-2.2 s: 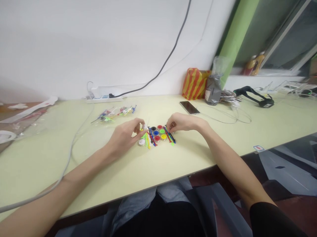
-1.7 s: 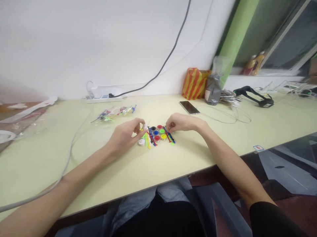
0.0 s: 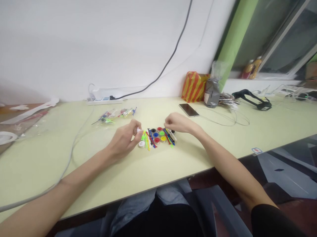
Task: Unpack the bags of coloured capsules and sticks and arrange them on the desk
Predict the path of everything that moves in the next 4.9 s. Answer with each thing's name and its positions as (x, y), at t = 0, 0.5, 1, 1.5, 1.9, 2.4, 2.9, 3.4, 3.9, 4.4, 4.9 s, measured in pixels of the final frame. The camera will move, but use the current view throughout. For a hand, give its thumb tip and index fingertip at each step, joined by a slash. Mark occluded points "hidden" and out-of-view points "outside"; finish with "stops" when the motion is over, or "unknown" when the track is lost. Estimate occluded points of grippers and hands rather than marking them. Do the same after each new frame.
white round capsule: (139, 130) (141, 130) (144, 131) (182, 131) (176, 138) stops
small clear plastic bag: (126, 113) (126, 113) (126, 113) (126, 113) (126, 113) (126, 113) (122, 114) (132, 115) (147, 100) (118, 115) (109, 112)
bunch of coloured sticks and capsules: (127, 112) (127, 112) (127, 112) (127, 112) (127, 112) (127, 112) (122, 114) (133, 115) (149, 111) stops
left hand: (141, 131)/(140, 132) (144, 131)/(141, 131) (148, 134)/(143, 128) (148, 132)/(147, 119) (145, 130)/(146, 118) (135, 125)/(138, 113) (108, 122)/(110, 108) (109, 124)/(119, 112) (108, 123)/(119, 115) (110, 107)/(130, 105) (114, 111)/(112, 109)
right hand: (168, 126)/(172, 129) (164, 128)/(171, 132) (145, 133)/(146, 130) (181, 134)/(181, 136) (177, 138)/(177, 138) (162, 109)/(157, 106) (135, 116)/(126, 114) (140, 118)/(133, 116) (157, 94)/(144, 89) (130, 119)/(115, 116) (164, 118)/(159, 111)

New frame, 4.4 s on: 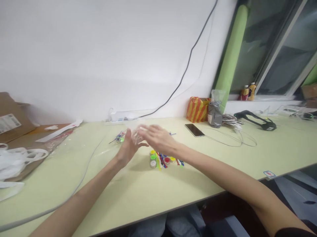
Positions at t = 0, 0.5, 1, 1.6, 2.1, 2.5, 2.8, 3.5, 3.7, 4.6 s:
small clear plastic bag: (137, 135) (128, 132) (127, 141) hidden hidden hidden hidden hidden hidden hidden
large clear plastic bag: (111, 165) (111, 165) (111, 165) (127, 175) (122, 175) (117, 170) (116, 167) stops
blue plastic stick: hidden (171, 134) (175, 133) (169, 130) (173, 133) (166, 135) (159, 138) (154, 141) (153, 140) (162, 139)
blue round capsule: hidden hidden hidden (172, 132) (173, 134) (169, 136) (166, 139) (157, 145) (154, 143) hidden
left hand: (132, 129)/(145, 127) (132, 132)/(129, 129) (118, 145)/(131, 129) (131, 148)/(130, 152) (134, 149)/(133, 152) (149, 146)/(151, 146) (157, 153)/(156, 141) (154, 149)/(154, 149) (155, 148)/(152, 150) (153, 158)/(156, 138)
right hand: (146, 139)/(135, 136) (173, 137)/(168, 130) (176, 135)/(172, 133) (175, 136)/(168, 127) (171, 128)/(171, 132) (162, 131)/(161, 136) (156, 140)/(156, 142) (152, 147)/(153, 146) (153, 144)/(153, 145) (163, 135)/(163, 137)

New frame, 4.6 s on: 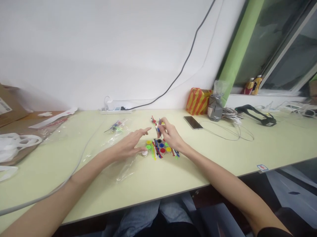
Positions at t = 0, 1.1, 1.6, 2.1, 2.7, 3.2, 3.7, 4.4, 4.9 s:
blue plastic stick: (158, 130) (154, 130) (163, 126) (187, 135) (183, 142) (182, 144) stops
blue round capsule: hidden (154, 135) (148, 142) (152, 141) (152, 142) (152, 144) (157, 146) (186, 132) (181, 137)
left hand: (148, 149)/(151, 129) (151, 143)/(152, 130) (150, 143)/(150, 146) (153, 144)/(154, 142) (153, 145)/(154, 142) (154, 147)/(153, 143) (161, 155)/(155, 147) (149, 142)/(156, 138) (147, 143)/(154, 142)
right hand: (159, 126)/(159, 128) (152, 130)/(155, 132) (161, 128)/(163, 131) (181, 133)/(189, 138) (184, 142)/(184, 142) (183, 141)/(182, 142) (157, 147)/(158, 149) (188, 132)/(189, 133) (182, 137)/(184, 138)

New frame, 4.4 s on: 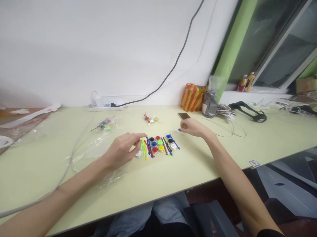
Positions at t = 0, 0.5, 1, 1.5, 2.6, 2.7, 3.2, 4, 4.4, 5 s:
blue round capsule: (180, 130) (175, 135) stops
white plastic stick: (152, 120) (152, 120) (152, 120) (152, 120) (150, 118) (153, 119) (144, 137) (145, 143) (146, 143) (173, 123)
white round capsule: hidden hidden hidden hidden hidden (156, 119) (144, 139) (143, 142) (144, 145) (142, 145)
left hand: (140, 141)/(147, 137) (137, 143)/(145, 141) (137, 143)/(145, 142) (137, 143)/(146, 141) (138, 144)/(145, 143) (138, 141)/(144, 140) (143, 142)/(144, 141) (143, 146)/(145, 147) (145, 147)/(141, 150) (141, 146)/(138, 150)
right hand: (181, 130)/(183, 131) (176, 135)/(178, 136) (176, 135)/(176, 135) (178, 135)/(177, 135) (154, 121)/(155, 123) (155, 120)/(155, 122) (145, 141)/(147, 142) (144, 147)/(147, 142) (143, 148)/(146, 147) (173, 122)/(175, 125)

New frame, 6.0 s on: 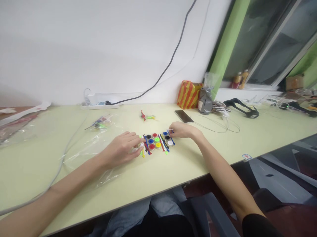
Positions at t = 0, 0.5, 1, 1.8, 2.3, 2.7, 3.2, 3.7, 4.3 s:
blue plastic stick: (172, 140) (180, 130) (175, 133) (177, 139) stops
white plastic stick: (172, 130) (179, 128) (176, 128) (176, 131) (182, 139) (182, 142) (181, 140) (179, 141) (183, 140)
right hand: (172, 136)/(173, 137) (181, 129)/(181, 129) (176, 132)/(175, 133) (177, 138)/(176, 138) (176, 133)/(177, 134) (182, 142)/(184, 141) (180, 138)/(184, 138) (177, 139)/(182, 139) (180, 138)/(180, 138)

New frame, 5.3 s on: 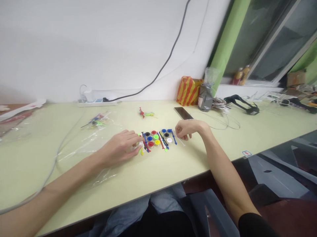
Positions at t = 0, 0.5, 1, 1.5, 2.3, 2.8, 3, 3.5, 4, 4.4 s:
white round capsule: (140, 143) (140, 143) (140, 143) (140, 143) (139, 140) (168, 125) (171, 130) (173, 131) (171, 133) (171, 135)
left hand: (139, 145)/(145, 144) (139, 145)/(145, 144) (139, 146)/(145, 144) (140, 145)/(145, 143) (142, 147)/(136, 141) (137, 137)/(140, 128) (136, 138)/(140, 129) (135, 138)/(141, 129) (135, 139)/(142, 130) (135, 139)/(144, 132)
right hand: (181, 139)/(181, 138) (172, 137)/(179, 137) (175, 139)/(179, 137) (172, 133)/(174, 131) (138, 143)/(139, 142) (168, 128)/(168, 128) (172, 132)/(172, 131) (174, 134)/(173, 134) (172, 135)/(172, 134) (175, 130)/(176, 131)

